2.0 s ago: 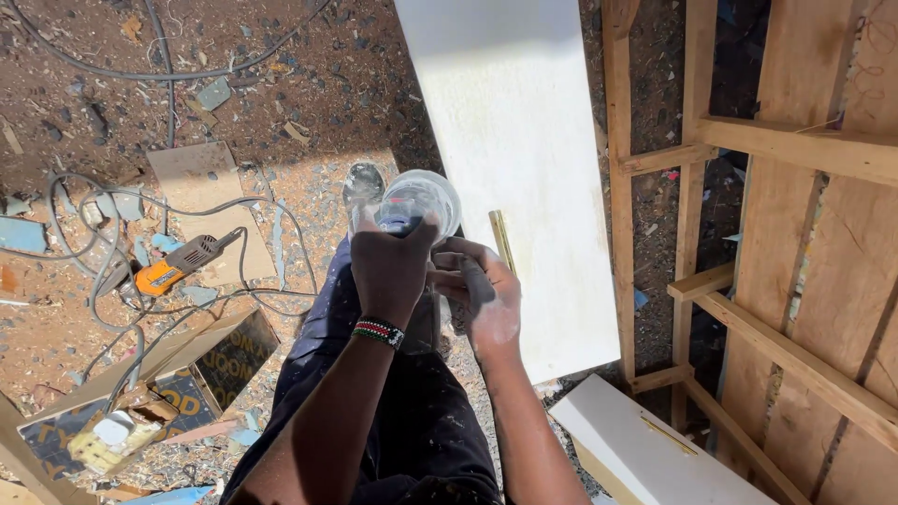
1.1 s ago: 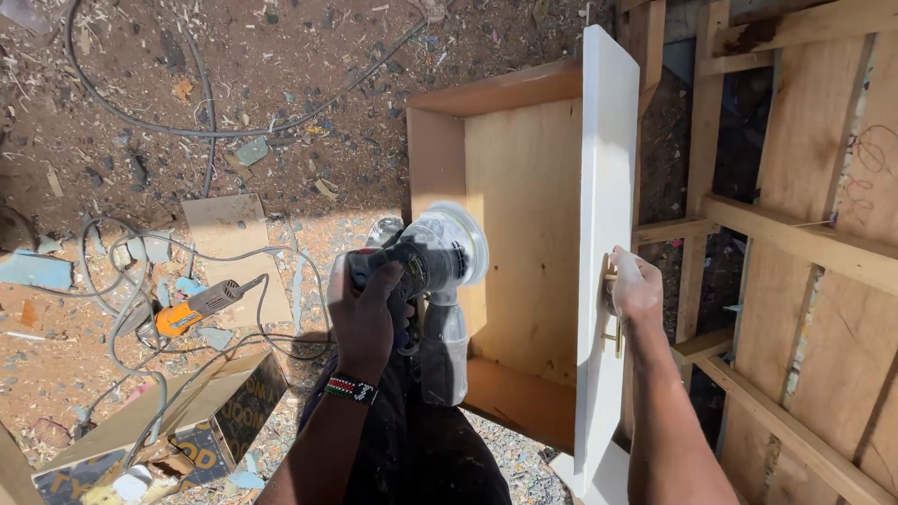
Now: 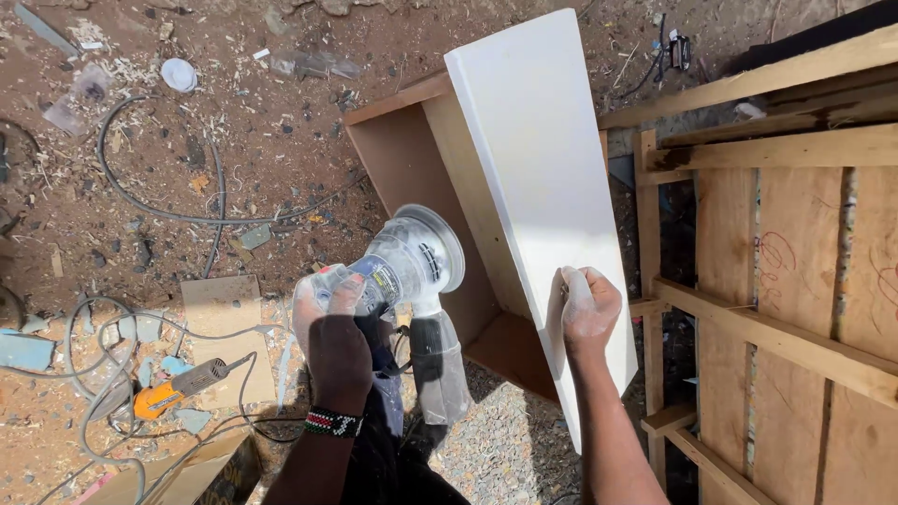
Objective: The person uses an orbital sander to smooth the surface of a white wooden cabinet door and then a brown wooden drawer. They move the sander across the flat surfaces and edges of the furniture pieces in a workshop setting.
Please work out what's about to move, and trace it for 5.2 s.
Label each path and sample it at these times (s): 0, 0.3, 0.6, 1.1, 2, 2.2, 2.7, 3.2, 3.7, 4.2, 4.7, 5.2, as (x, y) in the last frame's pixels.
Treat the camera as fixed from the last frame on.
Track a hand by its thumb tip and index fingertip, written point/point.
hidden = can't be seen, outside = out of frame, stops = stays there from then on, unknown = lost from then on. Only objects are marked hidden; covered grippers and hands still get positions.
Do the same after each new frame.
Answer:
orbital sander: (400, 274) (395, 320) outside outside outside outside outside outside (591, 488) (555, 368) (606, 300) (573, 296)
brown wooden drawer with white front: (491, 224) (512, 215) (606, 300) (582, 387) (574, 389) (565, 379) (660, 495) (642, 470) stops
left hand: (349, 263)/(371, 285) (333, 342)/(321, 328) outside/(334, 501) outside outside outside outside outside outside/(596, 452) (556, 339)/(523, 327) (612, 274)/(587, 258) (589, 277)/(568, 258)
right hand: (566, 278)/(566, 300) (574, 357)/(582, 371) (782, 444)/(739, 385) outside/(638, 478) outside/(622, 491) outside/(606, 488) outside outside (579, 493)/(621, 448) (551, 368)/(571, 350) (594, 299)/(611, 290) (532, 312)/(574, 287)

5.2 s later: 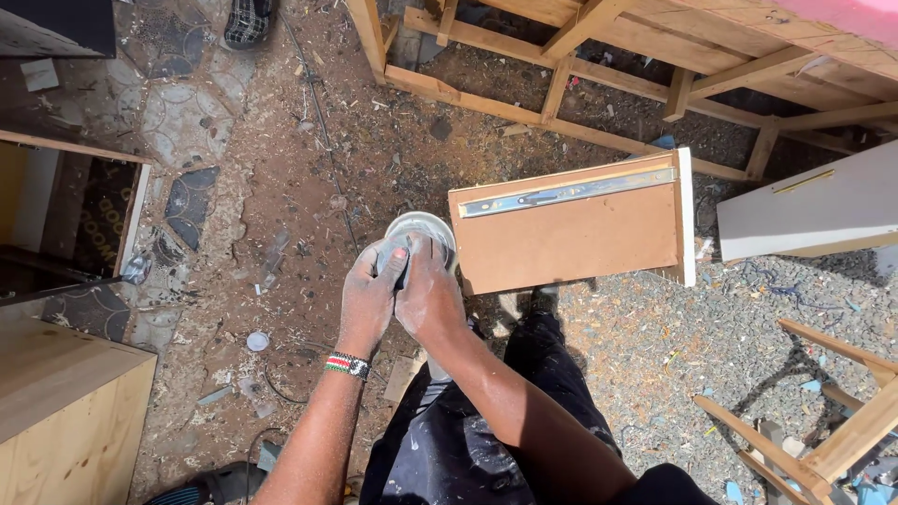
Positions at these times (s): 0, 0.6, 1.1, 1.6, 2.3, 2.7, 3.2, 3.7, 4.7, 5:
orbital sander: (415, 248) (471, 286) (497, 273) (630, 242) (552, 250) (635, 246) (531, 264) (579, 273) (651, 260) (653, 237)
brown wooden drawer with white front: (570, 224) (570, 224) (570, 224) (574, 223) (566, 225) (567, 221) (557, 225) (572, 228) (550, 225) (540, 220)
left hand: (402, 244)/(399, 236) (479, 297)/(460, 280) (519, 283)/(497, 264) (509, 199)/(481, 175) (486, 207)/(462, 194) (487, 202)/(464, 194) (447, 230)/(441, 226) (456, 247)/(463, 260) (515, 291)/(485, 248) (499, 285)/(475, 245)
right hand: (410, 277)/(414, 242) (474, 315)/(485, 275) (504, 295)/(514, 275) (607, 237)/(646, 235) (569, 253)/(577, 240) (627, 249)/(668, 223) (532, 273)/(565, 245) (564, 279)/(604, 252) (628, 262)/(680, 249) (643, 241)/(691, 221)

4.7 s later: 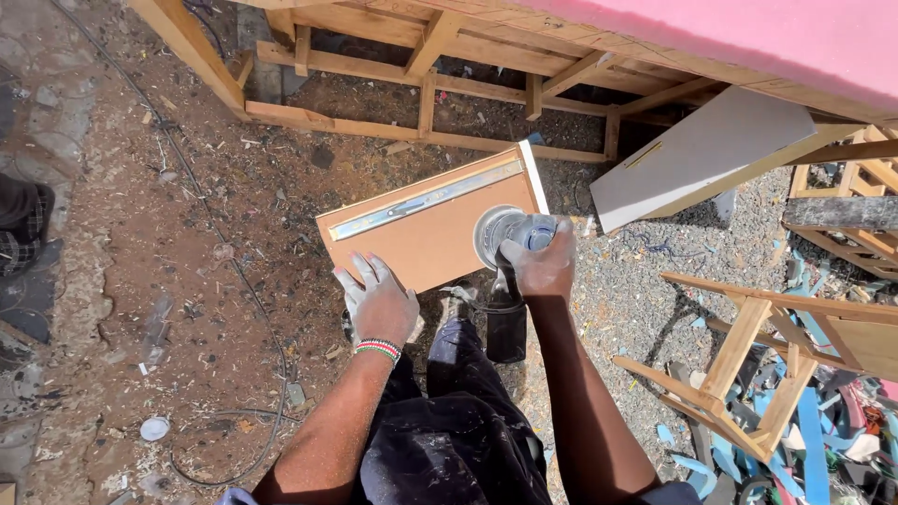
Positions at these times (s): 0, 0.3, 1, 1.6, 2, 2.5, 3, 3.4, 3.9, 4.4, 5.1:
orbital sander: (514, 238) (511, 218) (497, 256) (500, 289) (550, 276) (556, 254) (555, 258) (555, 263) (554, 242) (542, 204) (561, 273)
left hand: (408, 296)/(370, 261) (395, 294)/(364, 260) (394, 281)/(379, 279) (404, 261)/(397, 277) (458, 234)/(447, 275) (449, 220)/(449, 267) (445, 220)/(439, 255) stops
right hand: (493, 245)/(536, 224) (502, 223)/(540, 198) (491, 270)/(520, 237) (482, 307)/(516, 270) (498, 313)/(516, 270) (505, 297)/(515, 276) (494, 296)/(512, 256) (501, 304)/(517, 254) (509, 289)/(507, 243) (505, 258)/(497, 214) (536, 324)/(521, 275)

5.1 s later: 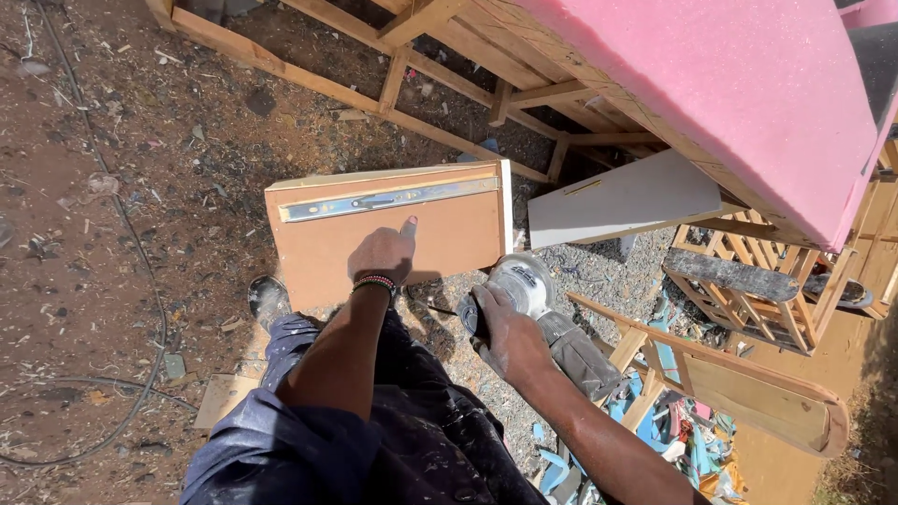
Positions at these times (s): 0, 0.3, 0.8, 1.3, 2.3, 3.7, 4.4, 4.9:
orbital sander: (516, 295) (515, 277) (524, 204) (544, 191) (527, 218) (372, 272) (497, 255) (385, 266)
brown wooden drawer with white front: (389, 233) (388, 234) (390, 234) (393, 233) (394, 232) (415, 223) stops
left hand: (417, 220)/(399, 252) (414, 219)/(400, 252) (419, 220)/(400, 252) (419, 219)/(401, 251) (426, 226)/(391, 257) (374, 237)/(357, 268) (510, 222)/(483, 235) (375, 253)/(342, 277)
right hand: (482, 340)/(476, 288) (487, 324)/(485, 266) (491, 253)/(490, 194) (511, 230)/(524, 173) (522, 218)/(561, 207) (353, 292)/(373, 247) (488, 272)/(496, 229) (379, 304)/(372, 254)

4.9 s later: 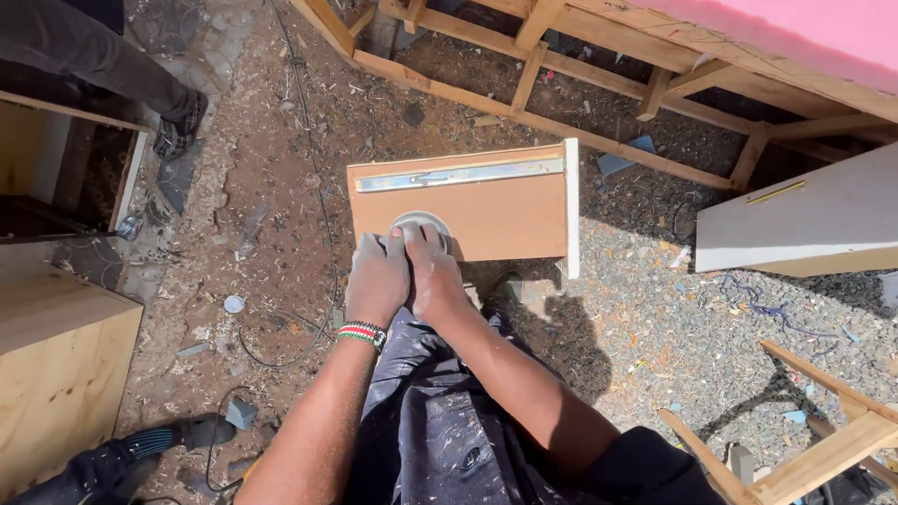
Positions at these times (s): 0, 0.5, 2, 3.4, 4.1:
orbital sander: (417, 238) (466, 216) (490, 252) (467, 280) (386, 284)
left hand: (398, 223)/(386, 245) (472, 208)/(440, 207) (498, 243)/(460, 240) (484, 308)/(461, 278) (396, 327)/(372, 300)
right hand: (408, 272)/(405, 226) (449, 218)/(461, 199) (503, 242)/(486, 238) (479, 305)/(484, 272) (387, 323)/(390, 290)

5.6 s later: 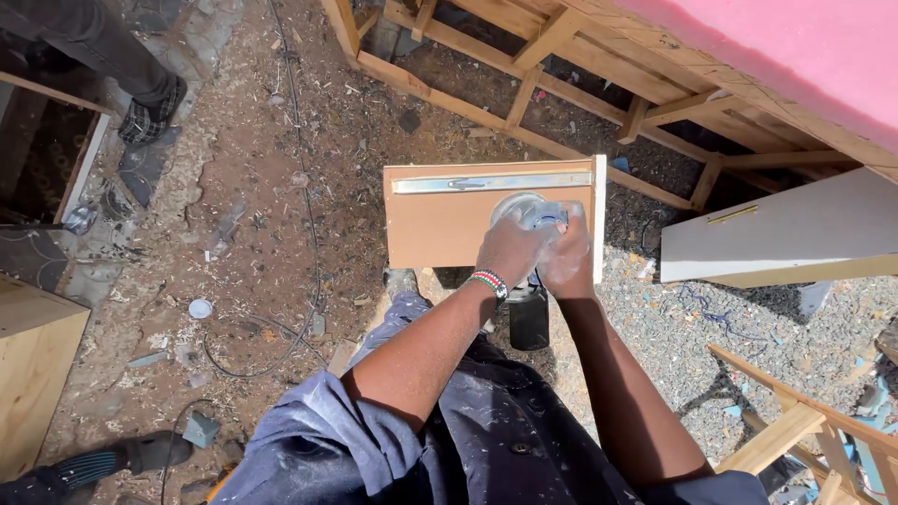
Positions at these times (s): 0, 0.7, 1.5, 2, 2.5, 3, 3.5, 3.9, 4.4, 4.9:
orbital sander: (530, 224) (411, 230) (443, 231) (455, 228) (560, 229) (553, 226) (483, 232) (411, 232) (428, 232) (547, 238)
left hand: (561, 226)/(530, 221) (431, 230)/(416, 231) (439, 219)/(436, 226) (493, 218)/(458, 214) (585, 227)/(541, 215) (578, 212)/(537, 208) (466, 203)/(473, 220) (416, 208)/(407, 216) (442, 227)/(420, 221) (560, 235)/(529, 222)
right hand: (552, 221)/(547, 209) (423, 232)/(421, 213) (441, 225)/(454, 213) (463, 231)/(475, 217) (566, 235)/(580, 217) (563, 231)/(577, 213) (489, 237)/(505, 215) (413, 234)/(427, 210) (427, 231)/(440, 216) (558, 225)/(564, 224)

